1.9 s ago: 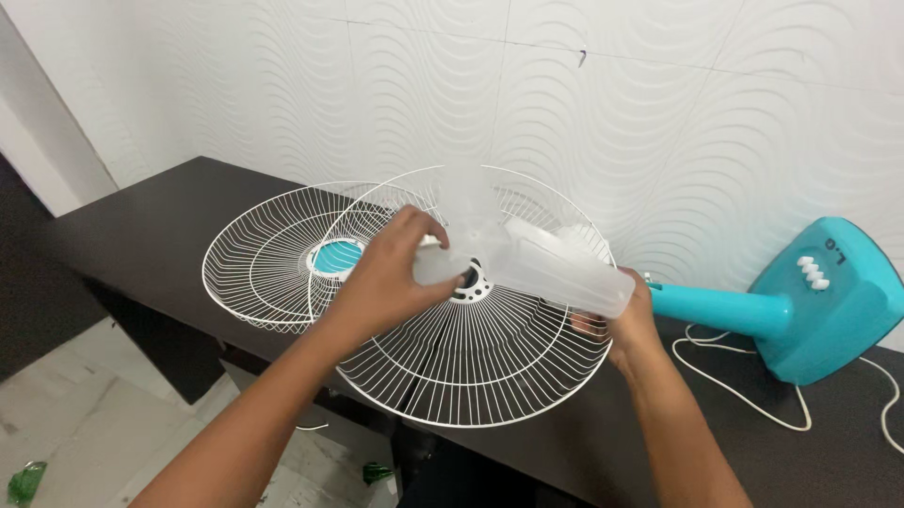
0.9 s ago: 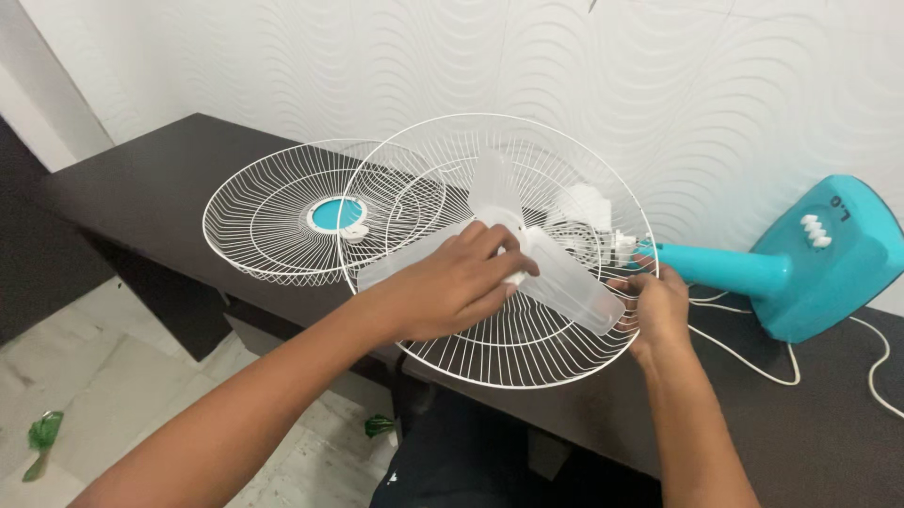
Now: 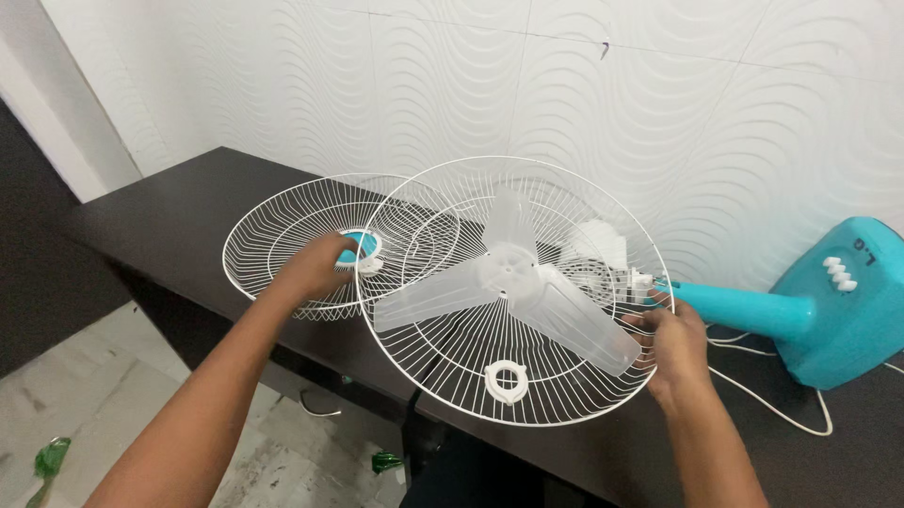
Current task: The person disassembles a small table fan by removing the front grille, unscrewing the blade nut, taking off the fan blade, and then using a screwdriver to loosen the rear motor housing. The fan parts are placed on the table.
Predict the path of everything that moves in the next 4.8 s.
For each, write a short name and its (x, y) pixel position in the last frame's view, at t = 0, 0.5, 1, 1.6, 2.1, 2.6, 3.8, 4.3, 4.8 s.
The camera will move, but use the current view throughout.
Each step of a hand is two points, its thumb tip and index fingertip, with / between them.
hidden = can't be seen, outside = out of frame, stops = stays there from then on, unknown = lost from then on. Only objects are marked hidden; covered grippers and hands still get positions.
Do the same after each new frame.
white wire rear fan grille: (514, 292) (508, 285) (475, 273) (384, 246) (339, 242) stops
translucent three-wing fan blade: (508, 271) (499, 272) (471, 259) (386, 231) (343, 235) stops
white plastic lock ring: (506, 380) (504, 380) (474, 366) (366, 313) (306, 281) (329, 292) stops
round white blade nut cap: (370, 265) (369, 259) (396, 220) (314, 221) (274, 221) (283, 238) stops
turquoise fan stand with white motor: (770, 313) (770, 313) (770, 313) (770, 313) (770, 313) (770, 313) (748, 320) (766, 322) (761, 321)
left hand: (356, 271)/(361, 246) (364, 262)/(357, 251) (388, 230)/(384, 224) (367, 316)/(364, 272) (295, 303)/(308, 288) (306, 306)/(334, 284) (594, 294)/(563, 238) (595, 348)/(582, 246) (599, 344)/(584, 260)
right hand: (652, 314)/(652, 291) (642, 307)/(644, 282) (612, 288)/(612, 265) (510, 247)/(504, 243) (444, 243)/(462, 247) (571, 303)/(579, 286) (660, 311)/(645, 302) (682, 312)/(655, 305) (694, 315)/(653, 310)

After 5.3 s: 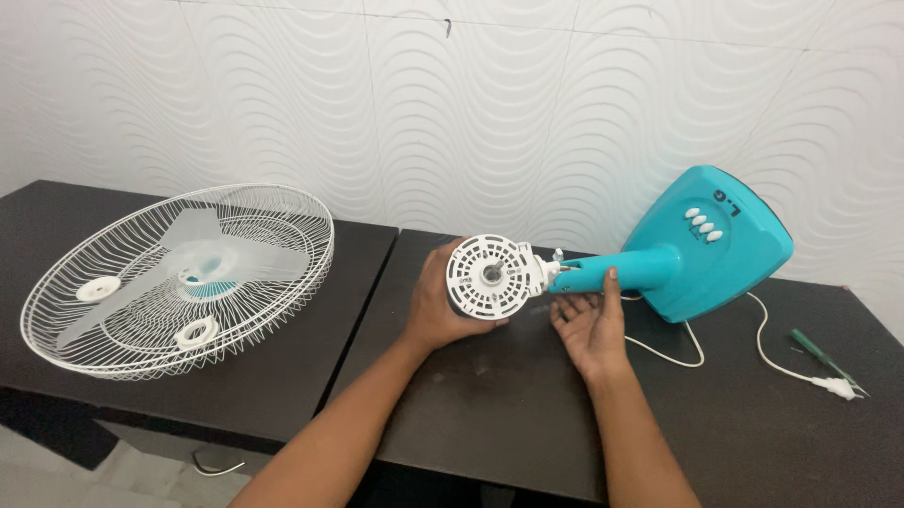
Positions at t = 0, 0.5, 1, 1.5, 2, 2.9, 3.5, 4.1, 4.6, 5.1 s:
turquoise fan stand with white motor: (636, 270) (633, 275) (635, 274) (627, 273) (641, 268) (617, 277) (625, 279) (623, 283) (633, 290) (654, 281)
right hand: (612, 272)/(571, 273) (599, 271)/(568, 277) (562, 242)/(549, 244) (554, 259)/(549, 258) (553, 266)/(553, 265) (562, 265)/(546, 257) (564, 255)/(550, 265) (552, 265)/(557, 273) (557, 265)/(568, 265) (802, 304)/(804, 311)

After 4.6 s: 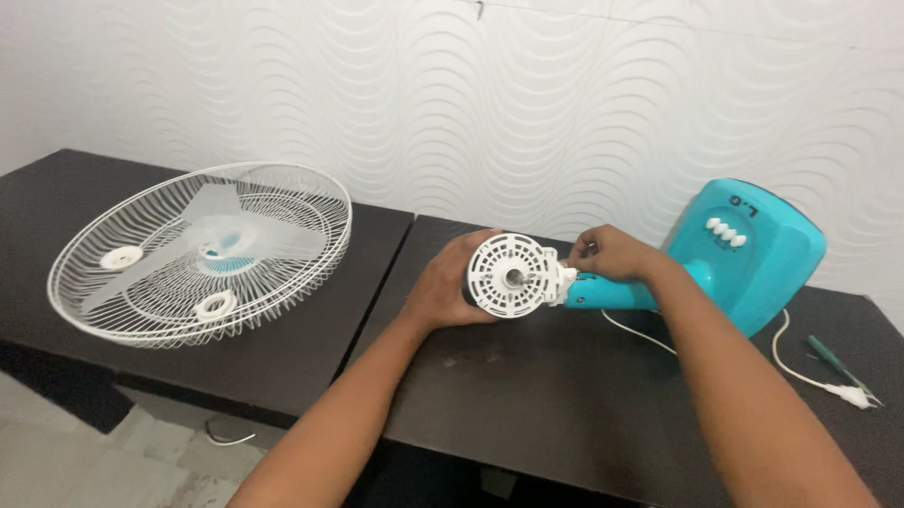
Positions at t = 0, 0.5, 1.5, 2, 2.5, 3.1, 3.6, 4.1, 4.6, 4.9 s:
turquoise fan stand with white motor: (643, 294) (661, 285) (666, 292) stops
green screwdriver: (838, 365) (835, 361) (833, 357) (849, 363) (592, 320) (568, 330) stops
left hand: (504, 310)/(497, 233) (505, 308)/(499, 232) (512, 314)/(506, 236) (509, 314)/(499, 231) (517, 322)/(507, 237) (522, 318)/(513, 243) (523, 321)/(515, 245) (522, 323)/(517, 249) stops
right hand: (566, 264)/(577, 265) (813, 318)/(815, 325) (823, 351)/(848, 362) (822, 362)/(834, 358) (578, 317)/(590, 311) (557, 330)/(556, 310) stops

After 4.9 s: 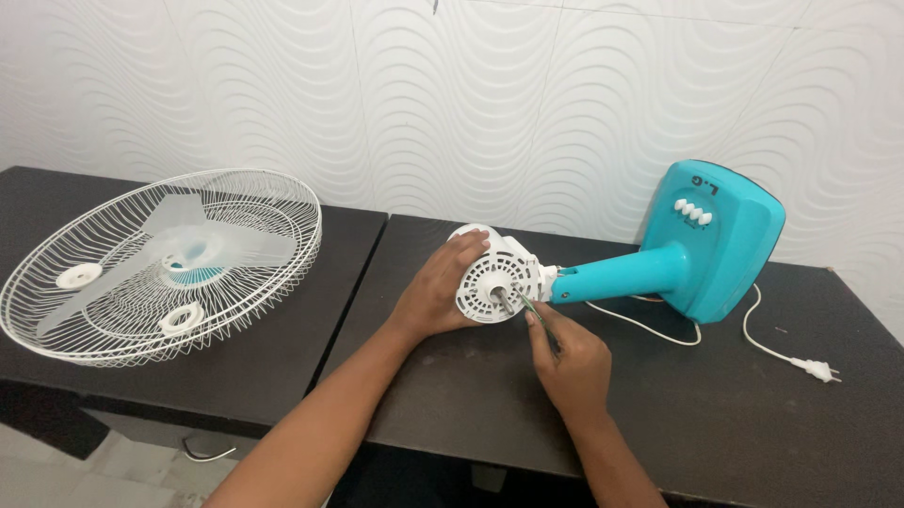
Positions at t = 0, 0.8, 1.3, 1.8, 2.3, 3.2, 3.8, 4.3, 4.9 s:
green screwdriver: (540, 319) (545, 320) (534, 292) (523, 276) (525, 291) (529, 314) (527, 307) (525, 317) (540, 321)
left hand: (500, 316)/(488, 246) (498, 315)/(487, 245) (501, 325)/(485, 237) (501, 320)/(482, 228) (499, 319)/(484, 238) stops
right hand: (531, 315)/(535, 301) (537, 313)/(536, 307) (534, 295)/(541, 292) (542, 287)/(535, 281) (531, 301)/(532, 291) (524, 316)/(527, 300) (532, 324)/(521, 306) (517, 314)/(524, 306) (528, 312)/(536, 306)

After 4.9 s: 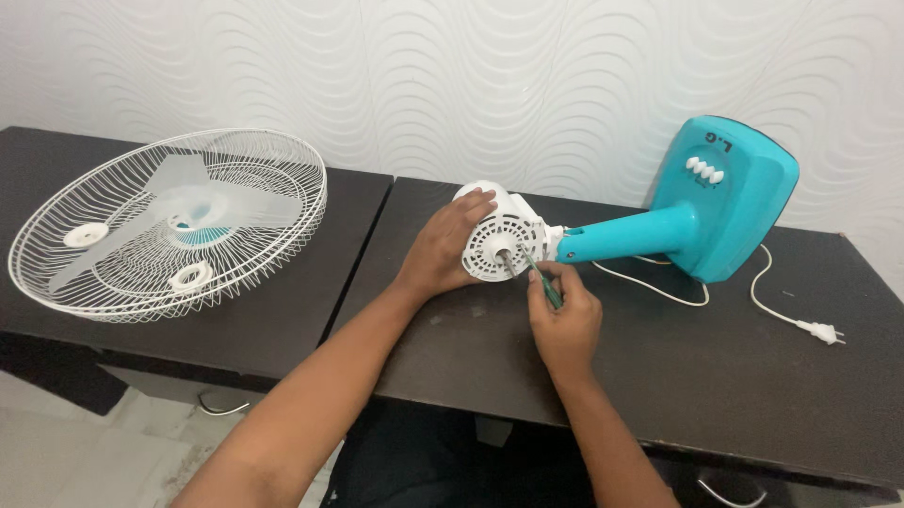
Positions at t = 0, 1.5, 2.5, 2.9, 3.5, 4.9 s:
right hand: (533, 273)/(540, 267) (540, 278)/(542, 262) (539, 279)/(542, 263) (542, 275)/(546, 267) (552, 276)/(543, 259) (547, 290)/(544, 286)

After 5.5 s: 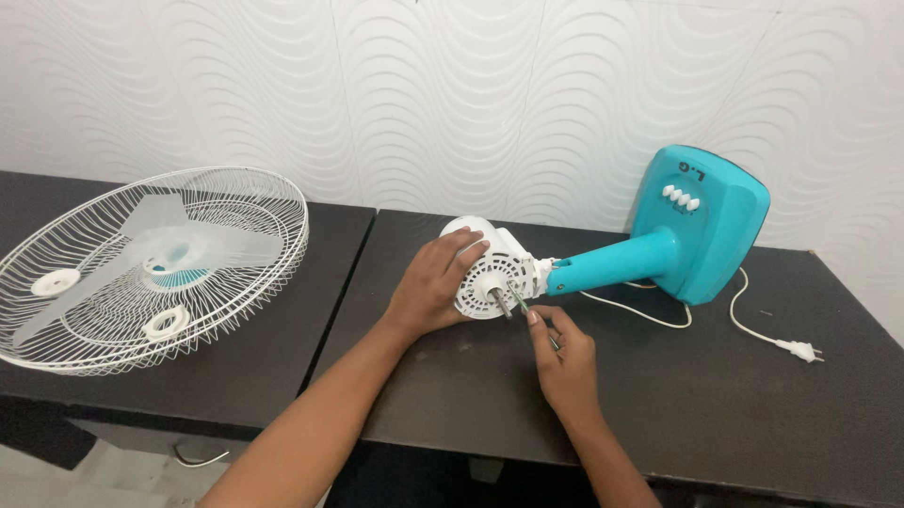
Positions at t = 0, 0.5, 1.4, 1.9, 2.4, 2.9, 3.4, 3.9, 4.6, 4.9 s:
green screwdriver: (537, 322) (537, 316) (542, 311) (541, 312) (542, 311) (542, 312) (541, 310) (540, 311) (520, 294) (523, 284)
right hand: (532, 316)/(526, 314) (535, 314)/(528, 315) (537, 305)/(532, 308) (536, 304)/(529, 308) (535, 302)/(531, 307) (537, 303)/(532, 309) (534, 302)/(532, 308) (535, 303)/(533, 308) (525, 303)/(532, 301) (532, 305)/(534, 291)

